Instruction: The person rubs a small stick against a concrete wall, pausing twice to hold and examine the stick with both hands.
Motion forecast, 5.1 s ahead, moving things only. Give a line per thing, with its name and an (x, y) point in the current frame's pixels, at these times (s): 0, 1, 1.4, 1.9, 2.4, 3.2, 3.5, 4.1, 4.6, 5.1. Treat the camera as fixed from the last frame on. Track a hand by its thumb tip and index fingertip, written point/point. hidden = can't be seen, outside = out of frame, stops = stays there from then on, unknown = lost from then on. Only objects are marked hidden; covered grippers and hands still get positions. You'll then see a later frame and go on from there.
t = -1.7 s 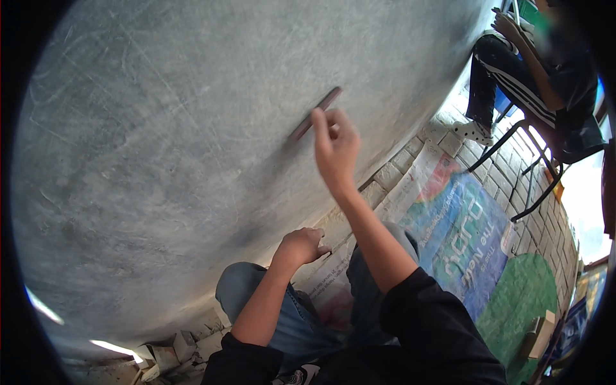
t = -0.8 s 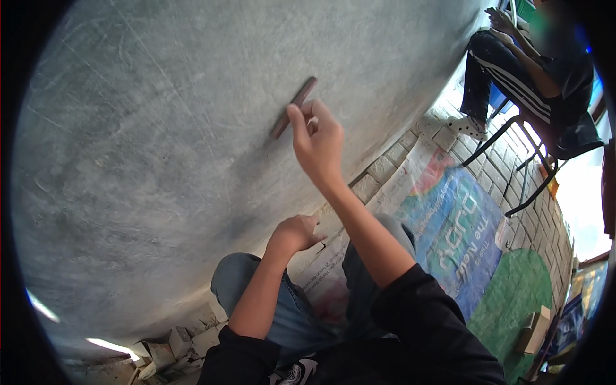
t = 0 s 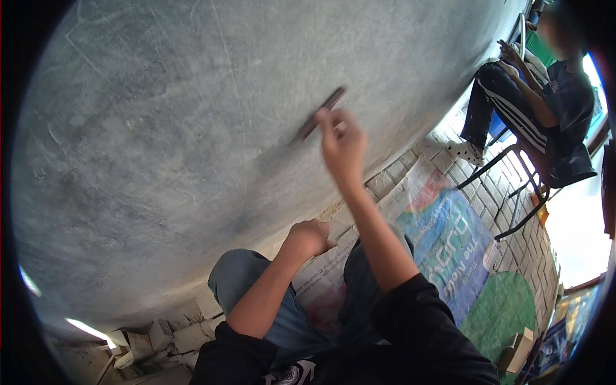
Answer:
small reddish-brown stick: (321, 114) (311, 119) (346, 94) (317, 107) (438, 39) (338, 80) (326, 101) (311, 114) (334, 96) (320, 115)
right hand: (321, 111)/(326, 120) (325, 105)/(324, 117) (340, 95)/(338, 112) (327, 99)/(324, 112) (437, 37)/(427, 51) (330, 87)/(338, 94) (324, 103)/(330, 113) (318, 105)/(323, 117) (321, 108)/(329, 119) (321, 110)/(328, 120)

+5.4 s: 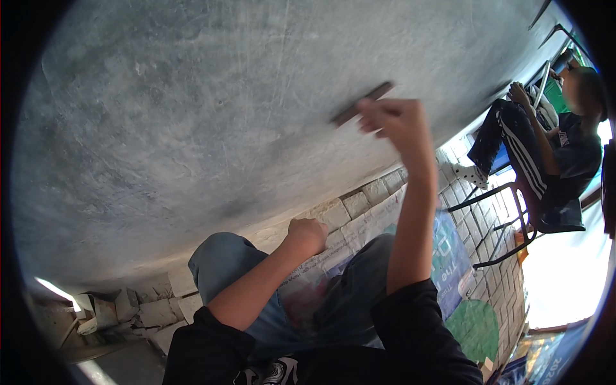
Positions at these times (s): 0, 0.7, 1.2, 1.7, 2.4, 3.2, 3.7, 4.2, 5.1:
small reddish-brown stick: (363, 103) (368, 94) (385, 82) (354, 104) (389, 99) (391, 88) (368, 139) (375, 158) (379, 96)
right hand: (363, 99)/(364, 114) (361, 99)/(362, 111) (366, 97)/(369, 104) (357, 107)/(361, 112) (377, 102)/(380, 107) (384, 88)/(382, 99) (372, 135)/(367, 145) (376, 167)/(365, 170) (351, 204)/(348, 201)

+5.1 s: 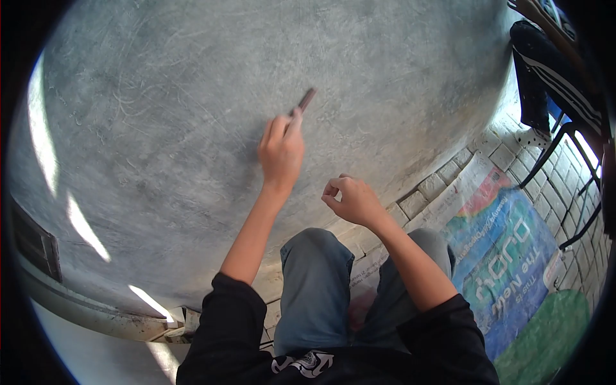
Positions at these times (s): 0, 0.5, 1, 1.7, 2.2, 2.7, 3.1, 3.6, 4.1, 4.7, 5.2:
small reddish-brown stick: (296, 113) (300, 116) (269, 146) (274, 134) (267, 144) (305, 76) (296, 105) (263, 156) (308, 111) (328, 61) (312, 117)
left hand: (297, 124)/(300, 110) (300, 126)/(306, 112) (267, 157)/(272, 141) (271, 148)/(277, 132) (266, 157)/(273, 139) (296, 95)/(307, 79) (291, 117)/(301, 103) (257, 167)/(263, 153) (301, 125)/(310, 111) (319, 71)/(329, 58) (303, 125)/(314, 116)
right hand: (329, 197)/(330, 196) (329, 203)/(330, 202) (329, 220)/(332, 216) (336, 220)/(336, 212) (339, 221)/(337, 214) (344, 222)/(342, 213) (342, 223)/(343, 214) (343, 223)/(342, 214) (347, 221)/(347, 211) stops

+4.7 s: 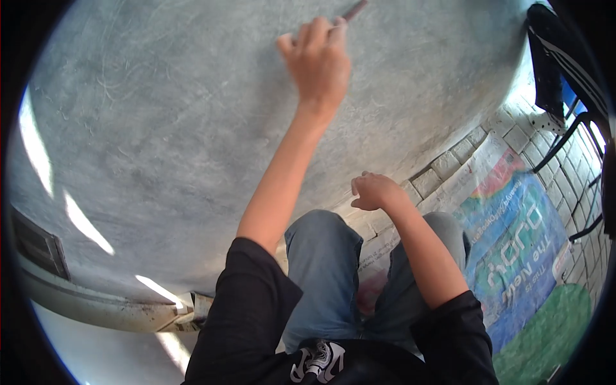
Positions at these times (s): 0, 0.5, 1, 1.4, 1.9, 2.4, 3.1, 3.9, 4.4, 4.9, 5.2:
small reddish-brown stick: (339, 23) (322, 87) (320, 111) (287, 82) (291, 120) (316, 131) (329, 135) (269, 97) (267, 97) (281, 50) (287, 50)
left hand: (329, 35)/(339, 20) (311, 96)/(324, 86) (306, 117)/(317, 102) (280, 102)/(293, 86) (278, 129)/(290, 114) (308, 141)/(311, 133) (323, 134)/(323, 129) (275, 105)/(275, 91) (271, 101)/(276, 89) (286, 58)/(293, 45) (289, 53)/(300, 42)
right hand: (362, 199)/(359, 191) (363, 199)/(359, 194) (366, 198)/(361, 193) (364, 198)/(359, 191) (363, 199)/(359, 192) (327, 176)/(330, 171) (338, 137)/(332, 141) (341, 208)/(346, 188) (339, 219)/(346, 197) (343, 232)/(349, 204) (342, 233)/(359, 216)

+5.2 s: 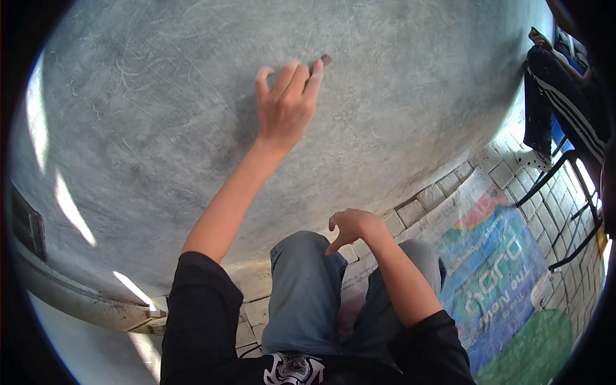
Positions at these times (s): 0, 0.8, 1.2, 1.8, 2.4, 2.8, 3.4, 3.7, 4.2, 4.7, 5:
small reddish-brown stick: (307, 75) (301, 104) (317, 167) (282, 183) (304, 111) (304, 112) (304, 117) (321, 88) (333, 79) (315, 70) (295, 93)
left hand: (308, 79)/(320, 70) (304, 113)/(315, 97) (307, 161)/(311, 150) (275, 178)/(277, 167) (311, 189)/(320, 187) (320, 200)/(328, 198) (325, 203)/(332, 199) (326, 205)/(332, 202) (326, 208)/(333, 205) (330, 210)/(337, 206) (335, 209)/(343, 207)
right hand: (331, 253)/(348, 238) (333, 237)/(337, 215) (323, 163)/(311, 165) (284, 183)/(284, 178) (305, 108)/(313, 109) (300, 107)/(311, 119) (314, 94)/(322, 113) (320, 83)/(324, 104) (323, 84)/(329, 101) (309, 73)/(316, 90) (300, 75)/(308, 93)

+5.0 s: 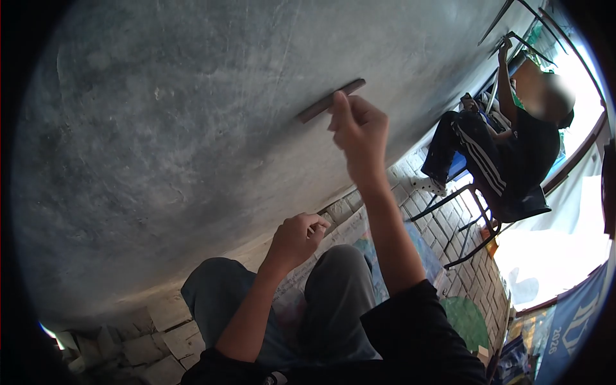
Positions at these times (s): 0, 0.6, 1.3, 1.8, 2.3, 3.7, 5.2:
small reddish-brown stick: (333, 100) (364, 89) (334, 101) (341, 100) (338, 111) (382, 105) (321, 118)
left hand: (322, 228)/(323, 225) (320, 234)/(322, 230) (319, 234)/(322, 232) (323, 244)/(323, 238) (317, 263)/(314, 247) (312, 268)/(302, 253) (315, 264)/(303, 252)
right hand: (356, 88)/(346, 107) (376, 83)/(364, 93) (355, 92)/(346, 105) (370, 92)/(360, 102) (371, 100)/(360, 112) (387, 99)/(374, 108) (347, 109)/(337, 119)

